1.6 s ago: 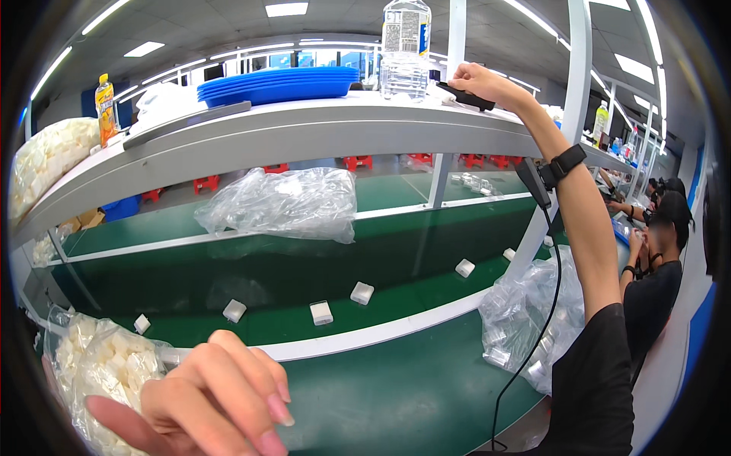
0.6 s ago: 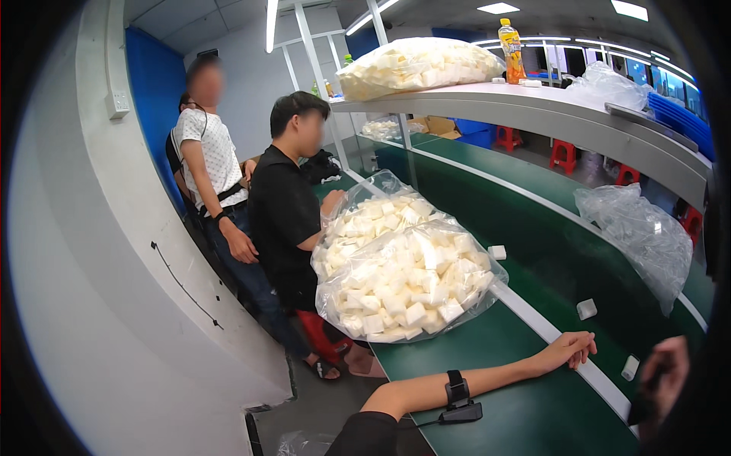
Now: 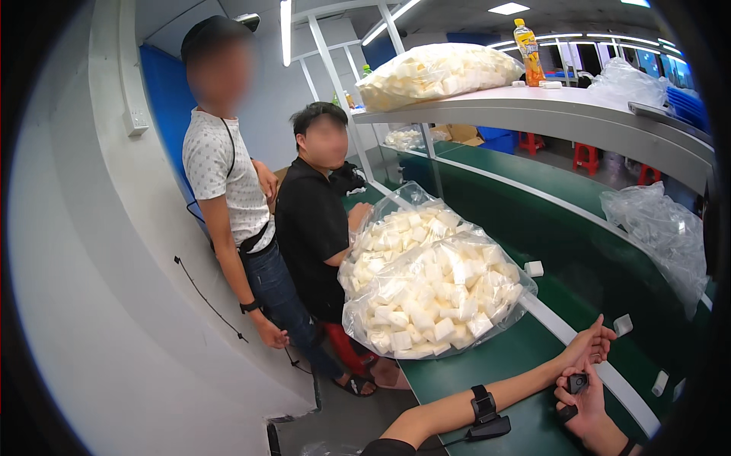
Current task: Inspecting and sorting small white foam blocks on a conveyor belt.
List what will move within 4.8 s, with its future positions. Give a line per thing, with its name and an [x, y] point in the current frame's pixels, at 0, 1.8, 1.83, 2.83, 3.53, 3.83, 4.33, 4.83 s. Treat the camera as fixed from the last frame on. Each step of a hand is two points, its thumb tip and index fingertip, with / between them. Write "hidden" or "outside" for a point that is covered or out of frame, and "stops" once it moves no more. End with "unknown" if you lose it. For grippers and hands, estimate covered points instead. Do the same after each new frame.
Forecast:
black plastic lens cap: [578, 383] [541, 404] [541, 403] [520, 414] [532, 402] [545, 394] [547, 393] hidden
black plastic lens cap: [568, 413] [526, 454] stops
black wrist camera with strap and cable: [488, 426] [488, 426] [488, 426] [484, 427] [499, 409] [513, 404] [520, 404] [537, 405]
left hand: [601, 313]/[610, 337] [601, 306]/[608, 314] [600, 306]/[607, 313] [597, 291]/[604, 295] [609, 248]/[618, 251] [624, 266]/[629, 271] [611, 269]/[616, 274] [612, 271]/[617, 274]
right hand: [590, 356]/[570, 371] [551, 398]/[529, 406] [550, 398]/[529, 404] [519, 424]/[516, 404] [523, 421]/[533, 385] [524, 419]/[545, 378] [530, 409]/[541, 385] [520, 419]/[543, 384]

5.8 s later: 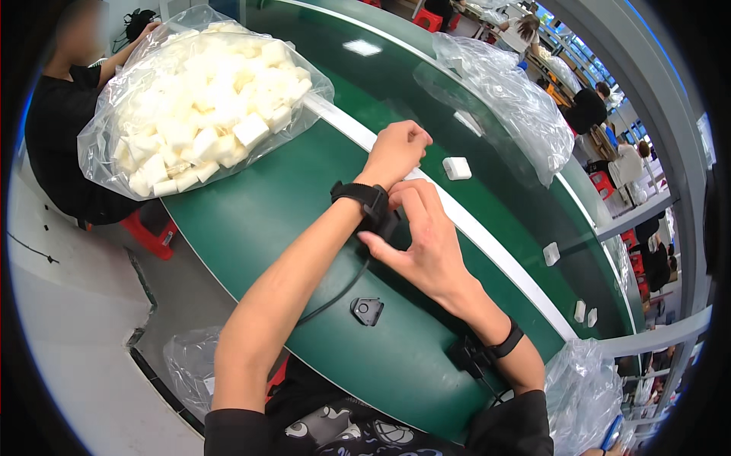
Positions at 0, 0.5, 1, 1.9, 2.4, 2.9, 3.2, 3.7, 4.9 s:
black plastic lens cap: [367, 311] [367, 311] [367, 311] [367, 311] [367, 311] [367, 311] [367, 311] hidden [511, 340]
black wrist camera with strap and cable: [380, 217] [392, 240] [388, 235] [399, 184] [419, 191] [414, 196] [407, 216] [402, 193] [374, 232]
left hand: [426, 137]/[428, 142] [448, 194]/[446, 185] [474, 209]/[468, 203] [442, 131]/[442, 138] [438, 155]/[441, 151] [441, 171]/[446, 146] [430, 194]/[447, 159] [391, 303]/[406, 254] [492, 362]/[525, 319]
right hand: [377, 238]/[395, 203] [391, 224]/[391, 202] [379, 185]/[386, 186] [396, 195]/[412, 158] [431, 182]/[441, 156] [422, 202]/[436, 162] [411, 217]/[422, 174] [397, 214]/[419, 177] [573, 152]/[526, 177]

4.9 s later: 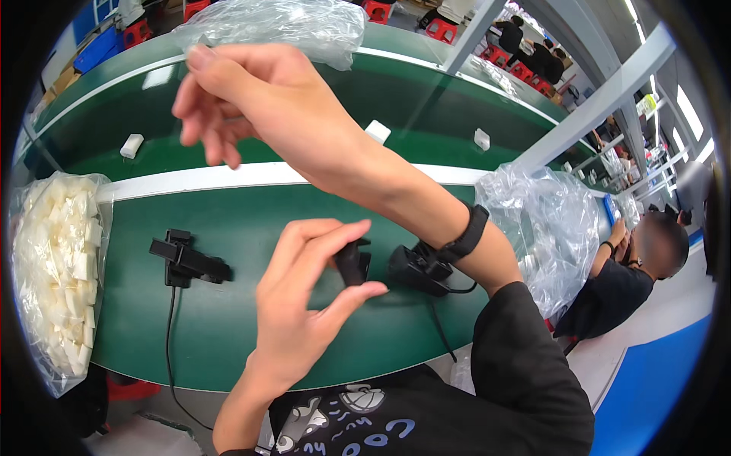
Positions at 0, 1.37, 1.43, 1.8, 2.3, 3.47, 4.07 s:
black plastic lens cap: [352, 262] [367, 273] [364, 270] [381, 267] hidden hidden hidden
left hand: [366, 288]/[353, 229] [369, 297]/[372, 246] [372, 298]/[374, 247] [396, 294]/[381, 260] [421, 269]/[390, 245] [371, 217]/[370, 202] [307, 289]/[303, 295]
right hand: [199, 57]/[193, 125] outside/[168, 59] outside/[170, 59] outside/[189, 44] outside/[247, 5] [141, 201]/[152, 185] [123, 99]/[126, 117]

